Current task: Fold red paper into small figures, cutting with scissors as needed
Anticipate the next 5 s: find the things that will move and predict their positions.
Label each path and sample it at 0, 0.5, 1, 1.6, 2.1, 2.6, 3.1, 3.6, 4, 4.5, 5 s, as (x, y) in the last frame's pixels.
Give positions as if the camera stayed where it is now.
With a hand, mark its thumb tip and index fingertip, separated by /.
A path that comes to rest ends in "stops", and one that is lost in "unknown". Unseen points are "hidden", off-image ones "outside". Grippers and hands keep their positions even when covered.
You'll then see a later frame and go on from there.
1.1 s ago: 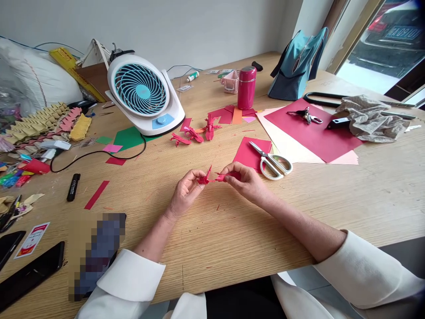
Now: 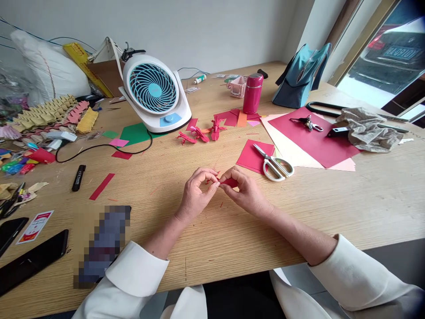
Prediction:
red folded paper figure: (224, 182) (217, 182) (219, 184) (219, 177) (220, 178) (218, 179) (219, 180) (220, 181) (218, 177) (219, 180) (216, 179)
left hand: (218, 182)/(217, 185) (212, 177)/(215, 184) (215, 180)/(216, 182) (216, 181)/(216, 182) (215, 182)/(219, 181) (215, 182)/(217, 181) (216, 183)/(218, 182) (217, 183)/(220, 182) (216, 180)/(214, 176) (219, 182)/(217, 183) (218, 181)/(215, 181)
right hand: (222, 184)/(220, 184) (220, 180)/(223, 182) (218, 183)/(223, 184) (219, 183)/(224, 184) (223, 181)/(225, 182) (224, 182)/(219, 181) (224, 182)/(221, 183) (225, 181)/(223, 185) (223, 174)/(226, 178) (219, 180)/(223, 175) (219, 184)/(219, 180)

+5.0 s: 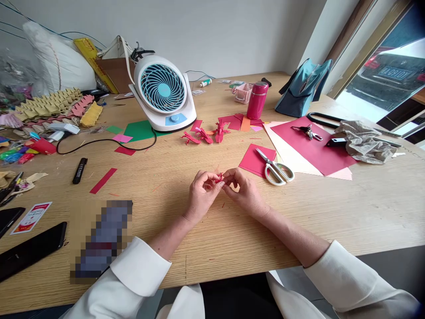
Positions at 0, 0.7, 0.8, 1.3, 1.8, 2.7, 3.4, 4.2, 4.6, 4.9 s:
left hand: (222, 182)/(219, 182) (219, 182)/(223, 183) (219, 182)/(223, 182) (218, 182)/(220, 185) (217, 182)/(220, 171) (219, 182)/(219, 178) (219, 184)/(224, 180) (218, 184)/(224, 181) (219, 185)/(223, 183) (216, 184)/(221, 179)
right hand: (223, 184)/(224, 180) (225, 185)/(227, 184) (226, 185)/(226, 184) (228, 185)/(226, 185) (232, 171)/(235, 172) (228, 176)/(230, 179) (227, 180)/(226, 181) (224, 184)/(224, 184) (225, 180)/(227, 186) (228, 178)/(228, 182)

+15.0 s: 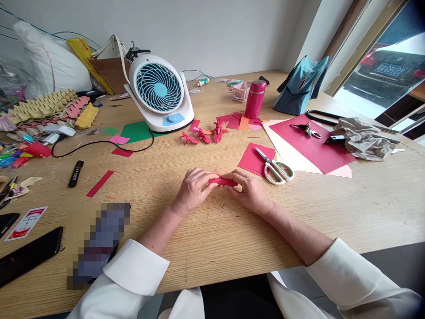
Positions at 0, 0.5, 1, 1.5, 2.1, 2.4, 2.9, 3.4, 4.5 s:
red folded paper figure: (223, 182) (223, 183) (222, 185) (221, 185) (223, 184) (220, 181) (212, 169) (194, 153) (172, 144)
left hand: (217, 182)/(218, 179) (215, 184)/(219, 180) (217, 186)/(219, 172) (201, 173)/(202, 166) (202, 174)/(203, 173) (197, 173)/(199, 174) (181, 168)/(184, 168) (185, 170)/(187, 173) (183, 166)/(187, 171)
right hand: (225, 185)/(220, 181) (225, 189)/(220, 180) (222, 192)/(223, 184) (226, 185)/(225, 180) (225, 188)/(225, 183) (223, 185)/(223, 181) (214, 173)/(215, 172) (192, 155)/(196, 155) (196, 159)/(195, 160)

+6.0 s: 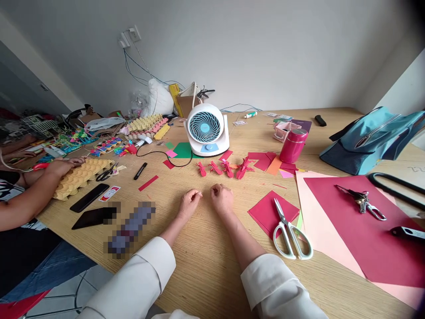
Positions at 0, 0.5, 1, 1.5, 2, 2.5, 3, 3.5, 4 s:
white-handled scissors: (289, 232) (289, 232) (289, 232) (289, 232) (284, 226) (288, 226) (320, 236) (326, 244) (326, 244)
small red paper square: (272, 215) (272, 215) (272, 215) (272, 215) (272, 215) (272, 215) (272, 215) (267, 209) (255, 216)
left hand: (200, 193)/(201, 198) (202, 194)/(203, 199) (204, 198)/(203, 204) (204, 210)/(202, 215) (202, 216)/(199, 221) stops
right hand: (213, 190)/(211, 193) (213, 188)/(212, 191) (214, 201)/(213, 203) (220, 216)/(217, 216) (281, 236)/(281, 228) (291, 234)/(297, 232) (322, 241)/(325, 236) (260, 225)/(265, 210) (248, 234)/(254, 214)

